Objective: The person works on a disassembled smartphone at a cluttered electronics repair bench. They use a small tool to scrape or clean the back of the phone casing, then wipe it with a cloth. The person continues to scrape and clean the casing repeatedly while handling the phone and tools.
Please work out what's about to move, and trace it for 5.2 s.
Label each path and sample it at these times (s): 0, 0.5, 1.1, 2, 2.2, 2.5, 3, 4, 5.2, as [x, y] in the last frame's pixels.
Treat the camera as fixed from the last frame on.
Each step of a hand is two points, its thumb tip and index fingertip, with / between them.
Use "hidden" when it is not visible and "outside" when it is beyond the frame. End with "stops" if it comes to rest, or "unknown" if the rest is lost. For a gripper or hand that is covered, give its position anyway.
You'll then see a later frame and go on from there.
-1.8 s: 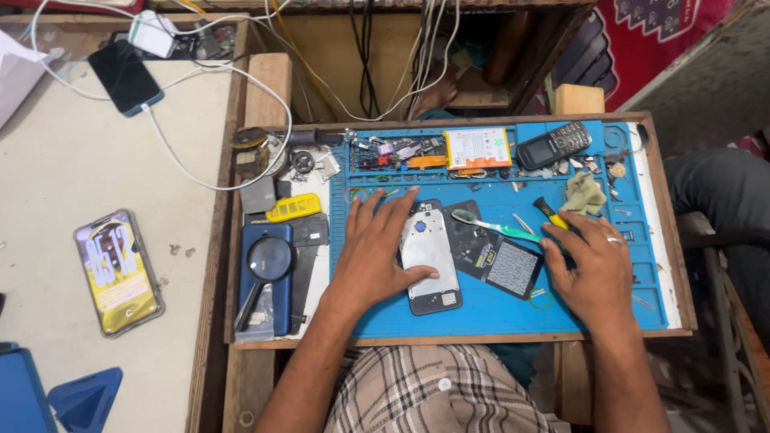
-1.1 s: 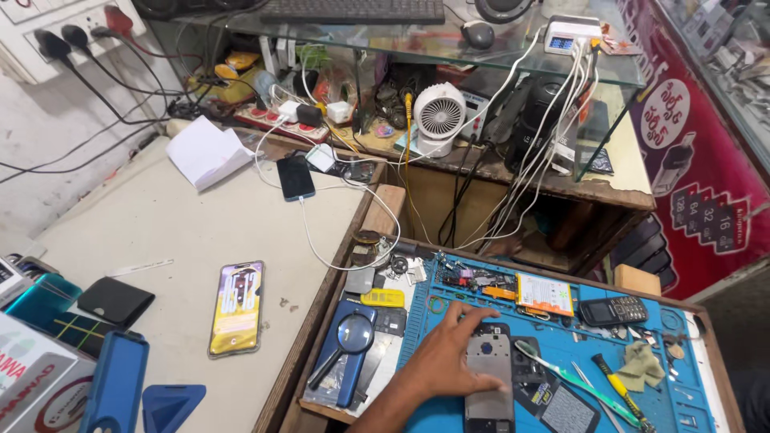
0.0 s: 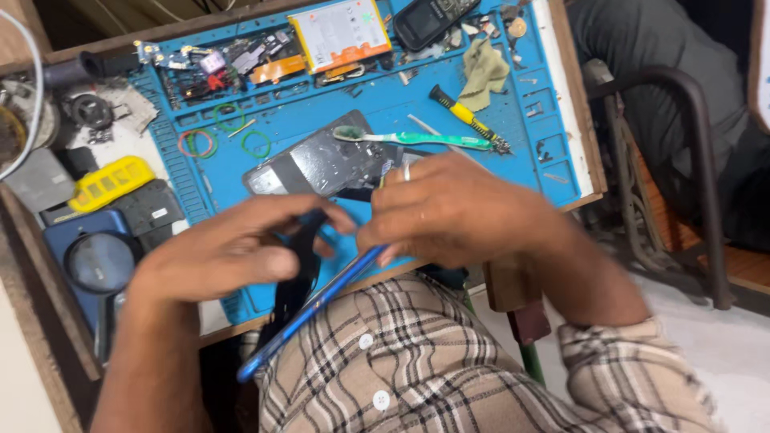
blue-edged smartphone body: [315, 310] [219, 159] [118, 162] [136, 141] [210, 109] [226, 74] [235, 68] [207, 94] [207, 94]
black phone back cover: [309, 162] [309, 162] [294, 174] [325, 159] [375, 77] [365, 223] [336, 221] [344, 222] [294, 233]
pale green cloth: [484, 72] [484, 72] [484, 72] [484, 72] [484, 72] [484, 72] [484, 72] [573, 73] [539, 56]
left hand: [284, 263]/[341, 224] [173, 166]/[241, 99] [47, 171]/[116, 94] [94, 128]/[156, 74] [255, 159]/[172, 59] [251, 132]/[188, 0] [261, 126]/outside [363, 260]/[370, 182] [299, 223]/[295, 166]
right hand: [386, 263]/[367, 246] [422, 183]/[431, 141] [360, 189]/[321, 122] [378, 185]/[340, 114] [410, 133]/[378, 42] [407, 246]/[367, 174] [478, 154]/[488, 131] [596, 66]/[598, 56] [526, 109]/[533, 104]

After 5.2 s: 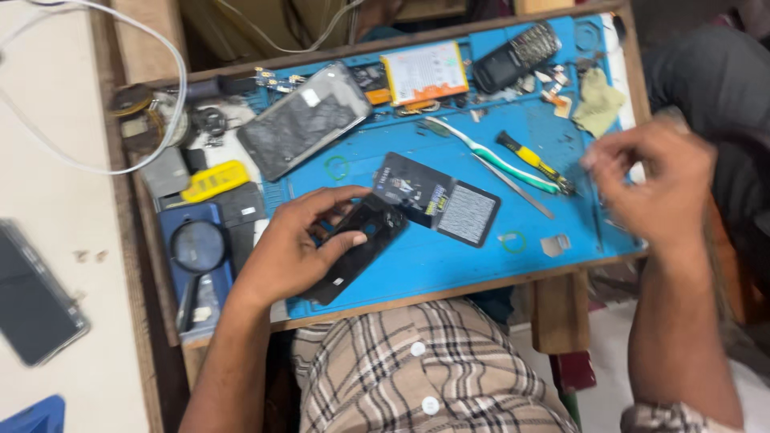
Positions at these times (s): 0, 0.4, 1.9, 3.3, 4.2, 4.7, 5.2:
black phone back cover: [354, 249] [335, 249] [396, 238] [393, 224] stops
black printed card: [436, 198] [433, 199] [445, 161] stops
small metal scraping blade: hidden hidden hidden [431, 227] [427, 224] [431, 201] [431, 212]
left hand: [359, 241]/[363, 191] [336, 221]/[343, 180] [397, 239]/[381, 157] [391, 292]/[381, 177] [398, 289]/[384, 175] [396, 290]/[381, 175] [395, 295]/[377, 171]
right hand: [584, 156]/[591, 152] [476, 241]/[475, 204] unknown

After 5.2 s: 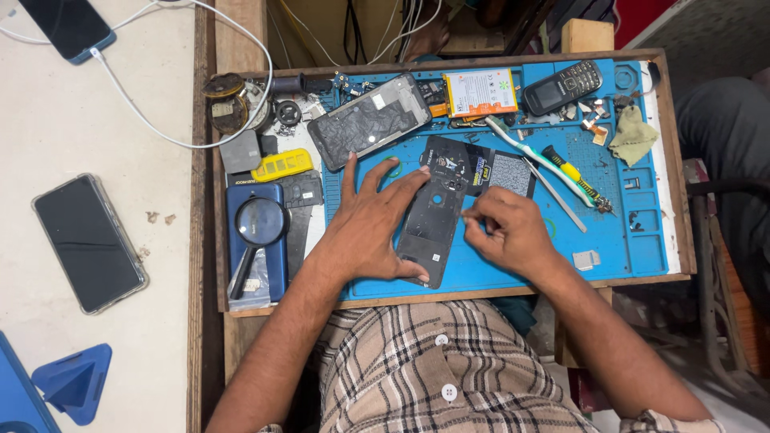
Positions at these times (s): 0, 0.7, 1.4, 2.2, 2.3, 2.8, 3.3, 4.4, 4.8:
black phone back cover: [432, 224] [433, 220] [431, 222] [430, 239] [430, 237] [430, 228] [434, 199] [435, 236] [428, 248]
small metal scraping blade: [463, 216] [461, 220] [456, 228] [462, 218] [460, 220] hidden hidden [465, 223] [460, 233]
left hand: [424, 287]/[421, 173] [424, 283]/[421, 171] [422, 283]/[420, 175] [421, 277]/[421, 183] [421, 276]/[421, 183] [419, 274]/[414, 180] [408, 237]/[410, 179] [428, 304]/[430, 191] [426, 303]/[423, 195]

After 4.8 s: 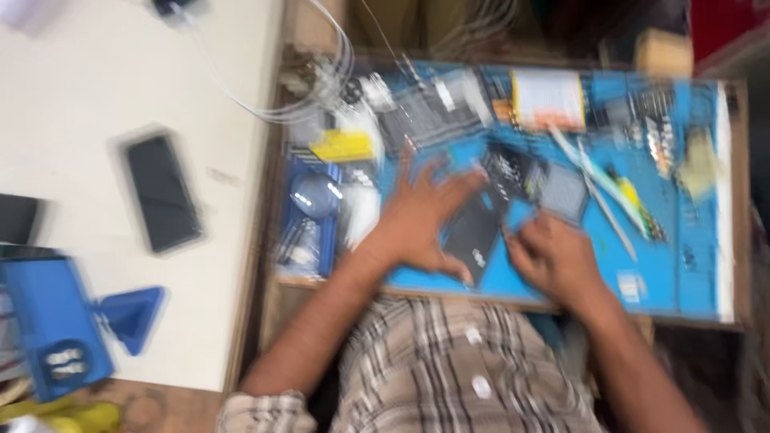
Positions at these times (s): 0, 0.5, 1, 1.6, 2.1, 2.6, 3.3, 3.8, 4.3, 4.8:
black phone back cover: [476, 229] [481, 225] [483, 225] [479, 211] [480, 214] [482, 210] stops
small metal scraping blade: [509, 221] [501, 233] [497, 246] [492, 242] [502, 226] [510, 209] [513, 199] [513, 198] [523, 181] [526, 181]
left hand: [465, 282]/[481, 176] [465, 278]/[480, 169] [468, 273]/[484, 161] [466, 268]/[476, 162] [466, 270]/[477, 165] stops
right hand: [510, 244]/[522, 244] [509, 246]/[508, 236] [505, 249]/[508, 242] [503, 248]/[502, 241] [507, 240]/[508, 234] [514, 223]/[515, 217] [515, 210]/[515, 204] [518, 208]/[519, 199] [528, 191]/[529, 185] [531, 192]/[533, 187]

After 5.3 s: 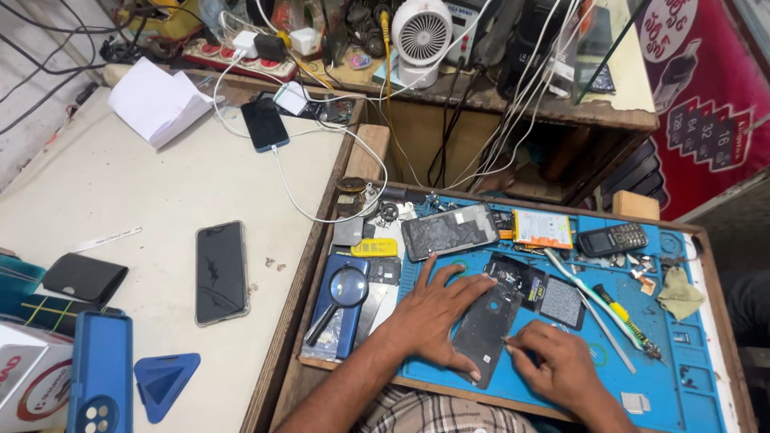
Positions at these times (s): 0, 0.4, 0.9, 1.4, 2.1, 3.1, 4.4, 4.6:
small metal scraping blade: [504, 340] [512, 335] [508, 330] [504, 325] [509, 321] [511, 329] [512, 321] [513, 322]
right hand: [512, 350]/[513, 342] [520, 341]/[518, 331] [525, 334]/[521, 321] [515, 339]/[512, 329] stops

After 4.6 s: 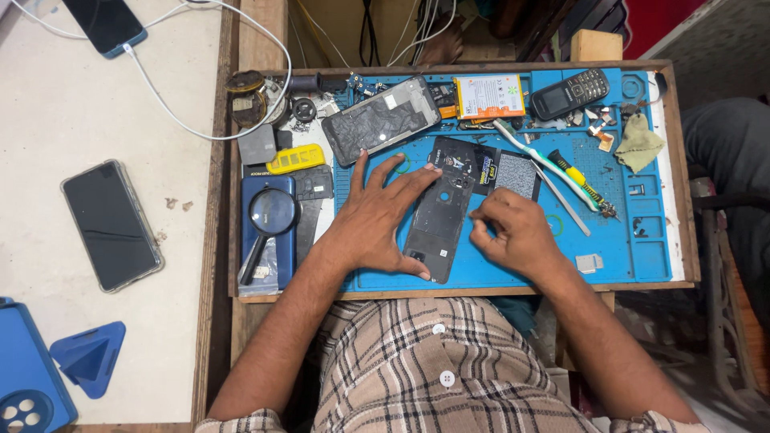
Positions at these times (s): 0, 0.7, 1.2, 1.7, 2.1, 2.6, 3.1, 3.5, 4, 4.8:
small metal scraping blade: [469, 215] [473, 200] [462, 237] [459, 248] [454, 257] [451, 254] [459, 244] stops
right hand: [477, 227]/[475, 219] [479, 213]/[479, 202] [470, 250]/[468, 241] [468, 257]/[464, 249] [466, 264]/[460, 256] [465, 263]/[457, 251] [466, 257]/[462, 247] [467, 260]/[464, 248] [472, 250]/[470, 239] [467, 250]/[464, 242]

